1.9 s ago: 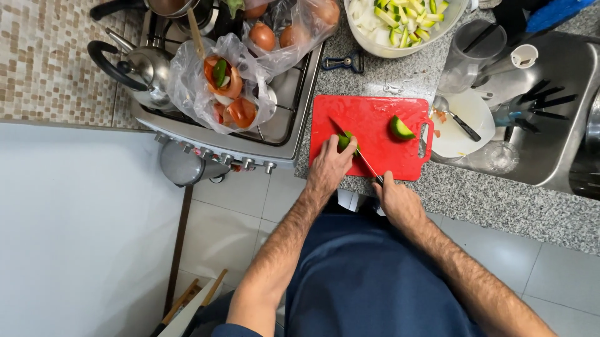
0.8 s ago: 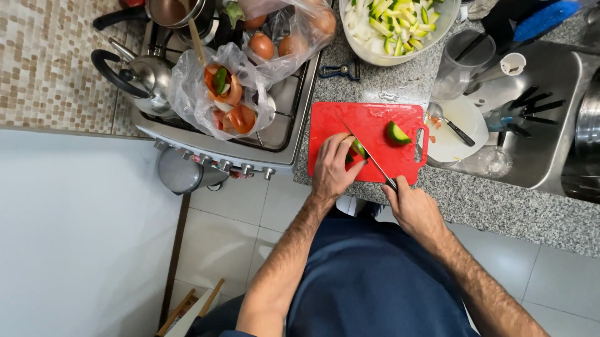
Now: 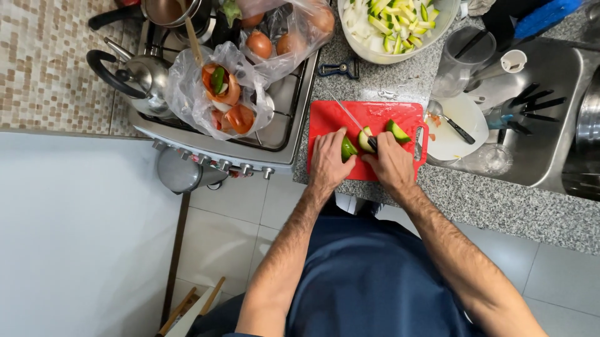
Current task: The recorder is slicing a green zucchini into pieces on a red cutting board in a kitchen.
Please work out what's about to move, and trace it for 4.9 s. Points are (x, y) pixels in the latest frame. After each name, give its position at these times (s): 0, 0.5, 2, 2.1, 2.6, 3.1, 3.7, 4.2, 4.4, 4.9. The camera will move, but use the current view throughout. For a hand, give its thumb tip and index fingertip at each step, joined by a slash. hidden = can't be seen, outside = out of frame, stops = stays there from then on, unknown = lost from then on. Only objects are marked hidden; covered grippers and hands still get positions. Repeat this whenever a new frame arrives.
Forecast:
kitchen knife with black handle: (357, 125) (374, 118) (357, 164) (355, 163) (370, 180) (396, 153) (391, 147) (378, 119) (373, 123) (380, 115)
green zucchini wedge: (348, 149) (354, 148) (345, 150) (344, 150) (344, 147) hidden hidden hidden (334, 141) hidden
half-moon zucchini slice: (366, 140) (382, 147) (382, 147) (382, 147) (382, 147) (382, 147) (383, 150) (376, 149) stops
left hand: (353, 158)/(346, 129) (358, 160)/(358, 132) (348, 160)/(344, 150) (350, 159)/(344, 146) (349, 158)/(349, 144) (364, 156)/(356, 139) (364, 148)/(360, 126) (370, 163)/(375, 135) stops
right hand: (365, 158)/(378, 143) (375, 162)/(391, 154) (367, 184)/(380, 189) (364, 184)/(377, 187) (386, 210)/(395, 210) (390, 167)/(401, 161) (380, 164)/(394, 158) (378, 166)/(387, 153) (378, 167)/(385, 154) (375, 158)/(383, 151)

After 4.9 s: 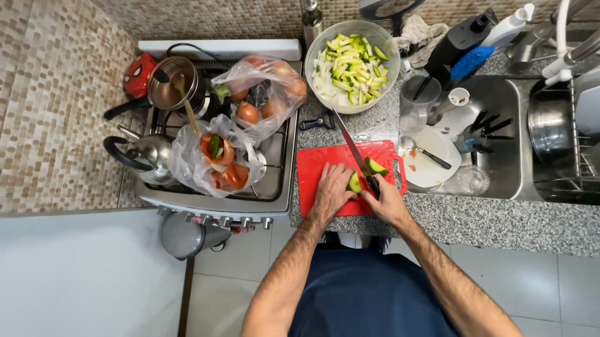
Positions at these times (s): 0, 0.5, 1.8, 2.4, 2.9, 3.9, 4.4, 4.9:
kitchen knife with black handle: (356, 154) (377, 200) (369, 197) (366, 197) (386, 233) (368, 205) (380, 224) (367, 205)
right hand: (360, 193)/(366, 185) (385, 234)/(390, 236) (378, 227)/(383, 236) (376, 224)/(383, 231) (402, 272)/(410, 283) (376, 230)/(385, 238) (390, 255)/(400, 265) (377, 232)/(385, 242)

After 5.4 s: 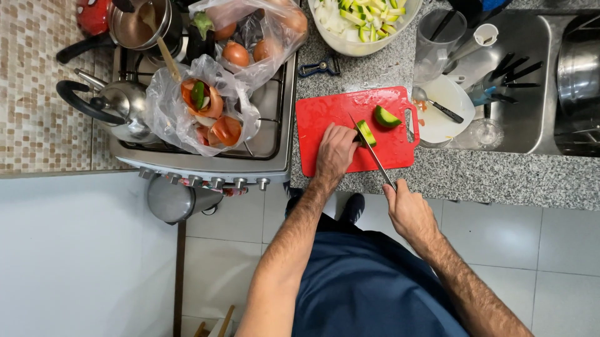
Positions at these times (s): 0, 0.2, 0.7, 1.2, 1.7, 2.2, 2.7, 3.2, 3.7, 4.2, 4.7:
kitchen knife with black handle: (376, 158) (371, 156) (386, 180) (388, 179) (413, 189) (423, 196) (415, 187) (381, 160) (380, 162) (386, 176) (372, 179)
half-moon zucchini slice: (366, 134) (365, 133) (363, 134) (364, 134) (364, 134) (364, 134) (357, 125) (356, 124) (345, 117) (340, 114) (340, 114)
left hand: (356, 144)/(356, 133) (358, 143)/(356, 133) (358, 142)/(355, 127) (354, 148)/(353, 133) (351, 84)/(351, 89) (348, 111)/(359, 105) (354, 128)/(349, 120) (353, 130)/(348, 114) (346, 118)/(340, 104) (327, 154)/(335, 141) (327, 154)/(322, 147)
right hand: (385, 186)/(394, 195) (380, 183)/(389, 190) (396, 210)/(405, 215) (409, 210)/(415, 219) (428, 222)/(434, 233) (439, 233)/(445, 247) (430, 224)/(434, 234) (391, 186)/(398, 196) (391, 189)/(401, 196) (401, 206)/(407, 210) (386, 208)/(392, 215)

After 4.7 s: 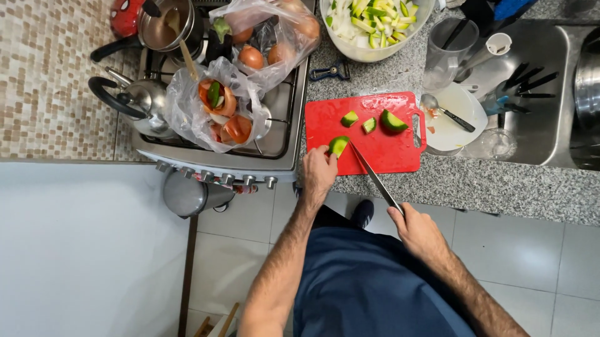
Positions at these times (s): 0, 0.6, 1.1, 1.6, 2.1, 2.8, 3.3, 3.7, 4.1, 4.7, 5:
kitchen knife with black handle: (378, 183) (366, 173) (363, 172) (358, 166) (382, 197) (361, 173) (351, 167) (380, 200) (357, 175) (349, 169) (360, 180)
left hand: (335, 156)/(330, 149) (343, 161)/(333, 140) (344, 160)/(336, 142) (345, 157)/(343, 140) (345, 157)/(339, 137) (339, 158)/(336, 146) (339, 157)/(341, 145) (340, 156)/(338, 146) (338, 157)/(335, 150) (336, 156)/(334, 149) (334, 151)/(331, 142)
right hand: (391, 211)/(397, 219) (378, 200)/(385, 204) (374, 198)/(384, 203) (369, 190)/(380, 193) (400, 230)/(413, 237) (370, 194)/(382, 199) (361, 190)/(373, 194) (393, 234)/(403, 240) (365, 198)/(376, 204) (360, 193)/(371, 196) (373, 209)/(383, 211)

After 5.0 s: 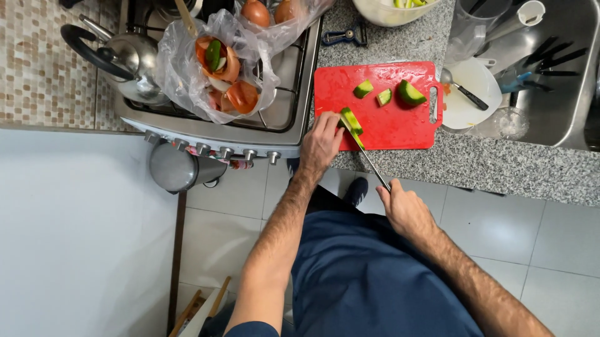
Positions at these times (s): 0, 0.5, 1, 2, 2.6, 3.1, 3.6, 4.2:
kitchen knife with black handle: (368, 160) (374, 164) (382, 161) (422, 171) (425, 169) (398, 168) (397, 163) (378, 160)
left hand: (342, 128)/(340, 118) (336, 128)/(338, 121) (331, 130)/(330, 126) (340, 102)/(348, 97) (338, 123)/(347, 114) (354, 140)/(349, 123) (351, 135)/(347, 123) (350, 132)/(345, 124)
right hand: (382, 191)/(390, 193) (386, 192)/(393, 198) (394, 189)/(398, 196) (431, 203)/(431, 214) (435, 202)/(433, 206) (408, 196)/(412, 204) (405, 190)/(411, 199) (390, 192)/(398, 200)

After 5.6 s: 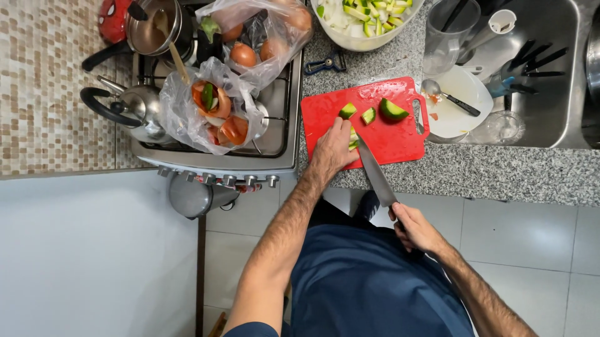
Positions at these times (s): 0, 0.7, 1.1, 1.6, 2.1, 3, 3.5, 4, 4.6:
kitchen knife with black handle: (377, 180) (380, 181) (380, 169) (424, 98) (398, 180) (381, 174) (453, 97) (454, 181) (396, 170)
large zucchini chunk: (393, 110) (393, 110) (393, 110) (393, 110) (393, 110) (393, 110) (393, 110) (392, 118) (355, 147)
green zucchini wedge: (353, 139) (354, 144) (352, 127) hidden hidden hidden hidden hidden hidden
half-moon zucchini slice: (347, 110) (347, 110) (347, 110) (347, 110) (350, 116) (368, 140) hidden hidden hidden
left hand: (356, 152)/(349, 132) (350, 154)/(349, 134) (356, 138)/(347, 118) (332, 41)/(336, 27) (352, 121)/(352, 108) (372, 147)/(370, 130) outside (385, 126)/(388, 113) (353, 161)/(353, 141)
right hand: (398, 204)/(394, 221) (402, 204)/(399, 222) (404, 190)/(398, 210) (440, 138)/(430, 156) (416, 205)/(408, 222) (398, 198)/(389, 213) (458, 136)/(439, 150) (462, 213)/(447, 222) (411, 204)/(417, 209)

